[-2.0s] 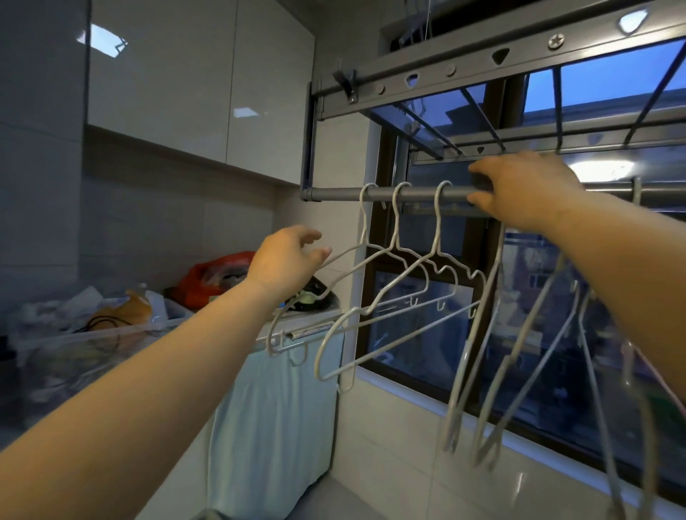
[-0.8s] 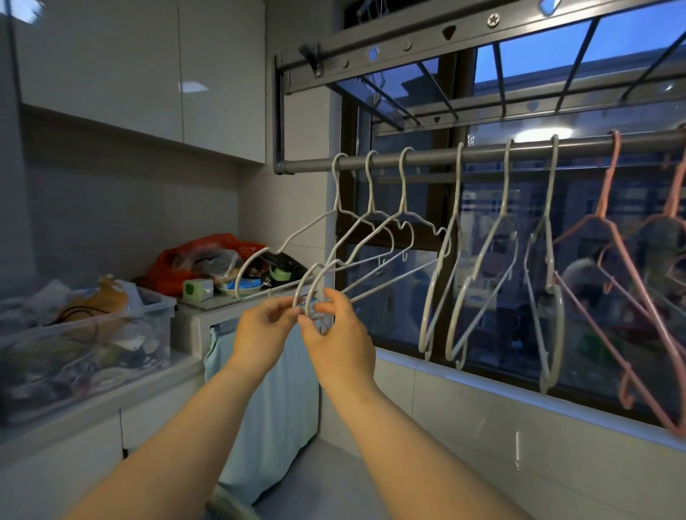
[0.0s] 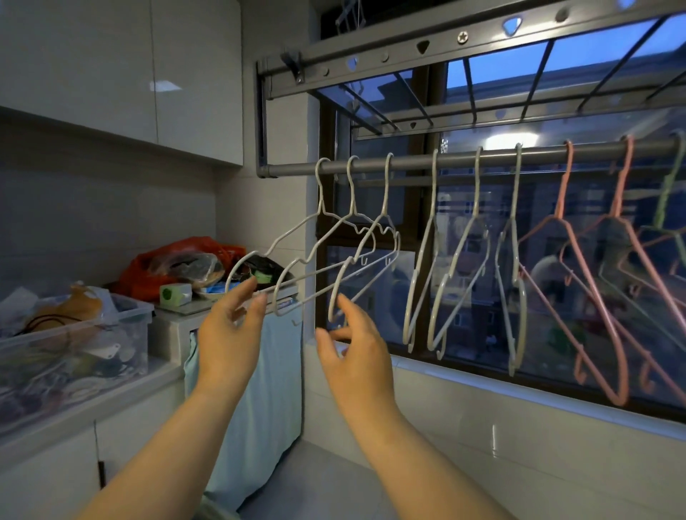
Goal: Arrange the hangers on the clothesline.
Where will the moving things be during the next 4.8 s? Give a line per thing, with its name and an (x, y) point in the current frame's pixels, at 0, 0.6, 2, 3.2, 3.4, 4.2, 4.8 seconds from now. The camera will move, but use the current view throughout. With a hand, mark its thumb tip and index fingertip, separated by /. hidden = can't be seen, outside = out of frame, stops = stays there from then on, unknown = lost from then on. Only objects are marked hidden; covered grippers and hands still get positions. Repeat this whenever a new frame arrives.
thin white hanger: (422, 274) (430, 273) (427, 276) (442, 272) (461, 274) (447, 277) (447, 277)
thin white hanger: (461, 279) (465, 276) (482, 286) (505, 283) stops
left hand: (259, 291)/(252, 269) (414, 325)/(417, 299) (391, 314)/(377, 277) (457, 333)/(439, 316) (498, 335)/(466, 304) (608, 363)/(571, 326) (543, 345)/(502, 312)
right hand: (316, 322)/(329, 283) (412, 347)/(417, 310) (490, 364)/(492, 320) outside outside outside outside

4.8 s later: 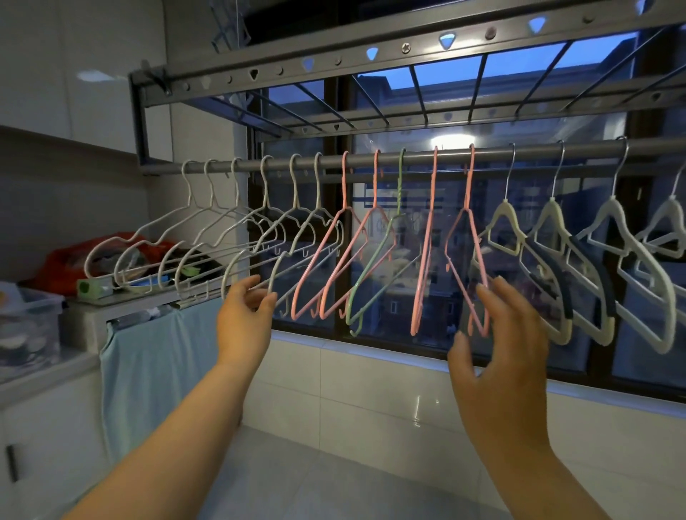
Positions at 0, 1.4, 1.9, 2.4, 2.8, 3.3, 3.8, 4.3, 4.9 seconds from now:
cream hanger with navy shoulders: (568, 268) (568, 268) (568, 268) (568, 268) (568, 268) (568, 268) (568, 268) (574, 269) (584, 270)
left hand: (269, 289)/(256, 271) (320, 304)/(318, 283) (291, 299)/(287, 280) (327, 313)/(328, 287) (332, 311)/(331, 293) (329, 318)/(322, 289) (561, 373)/(579, 363) (571, 335)/(554, 302) (567, 352)/(546, 301)
right hand: (451, 327)/(470, 280) (409, 315)/(422, 277) (414, 319)/(428, 281) (338, 323)/(354, 282) (350, 311)/(354, 280) (364, 330)/(377, 292) (617, 369)/(613, 324) (583, 334)/(598, 303) (635, 338)/(627, 308)

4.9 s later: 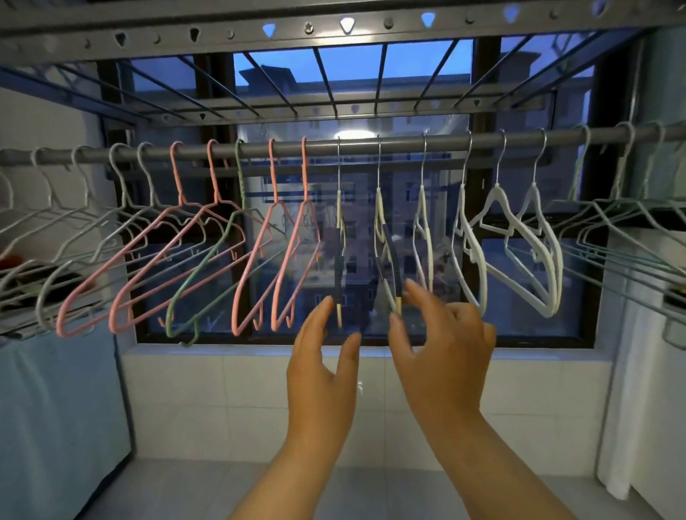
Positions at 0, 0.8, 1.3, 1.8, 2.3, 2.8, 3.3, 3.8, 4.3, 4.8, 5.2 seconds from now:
cream plastic hanger: (512, 249) (512, 249) (512, 249) (512, 249) (502, 248) (503, 248) (499, 248) (494, 249) stops
cream plastic hanger: (535, 249) (535, 249) (535, 249) (535, 249) (550, 242) (578, 246) (578, 248) (578, 248) (551, 249) (528, 252) (522, 247)
left hand: (356, 329)/(336, 285) (429, 330)/(435, 305) (454, 297)/(431, 275) (504, 303)/(485, 267) (544, 302)/(529, 283) (556, 301)/(540, 281) (560, 308)/(534, 280) (569, 313)/(549, 284) (560, 217)/(555, 209) (597, 225)/(566, 198) (537, 237)/(519, 236)
right hand: (396, 310)/(401, 284) (482, 323)/(482, 293) (575, 328)/(538, 309) (562, 299)/(563, 266) (551, 292)/(545, 268) (609, 298)/(596, 273) (628, 302)/(629, 273) (647, 309)/(636, 278) (610, 147)/(586, 148) (559, 139)/(536, 126) (536, 141)/(517, 136)

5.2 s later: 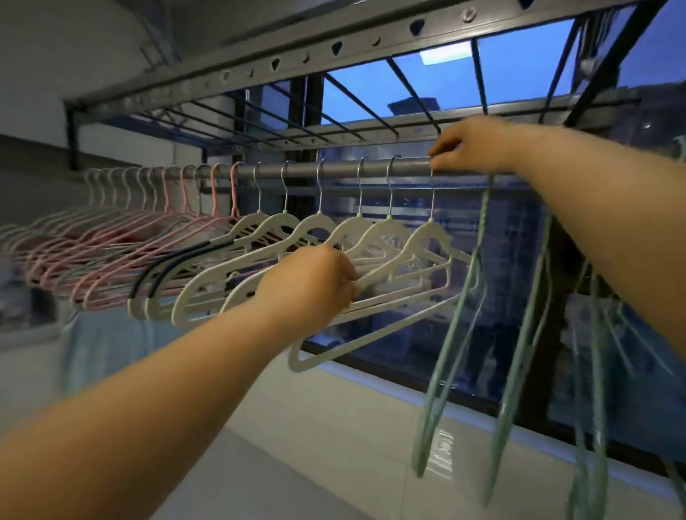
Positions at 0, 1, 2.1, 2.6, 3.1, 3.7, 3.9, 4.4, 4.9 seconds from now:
cream plastic hanger: (327, 268) (327, 268) (317, 272) (313, 275) (309, 280) stops
cream plastic hanger: (364, 281) (364, 281) (336, 286) (351, 290) (342, 287) stops
cream plastic hanger: (397, 292) (411, 308) (404, 300) stops
left hand: (358, 278)/(361, 275) (370, 280)/(360, 249) (255, 296)/(262, 268) (259, 296)/(257, 258) (246, 299)/(254, 257) (299, 399)/(336, 341) outside/(482, 441) unknown
right hand: (425, 164)/(422, 159) (431, 164)/(427, 151) (376, 169)/(375, 155) (383, 165)/(381, 153) (396, 142)/(396, 118) (566, 134)/(566, 116) (603, 128)/(600, 107) (684, 133)/(666, 122) outside

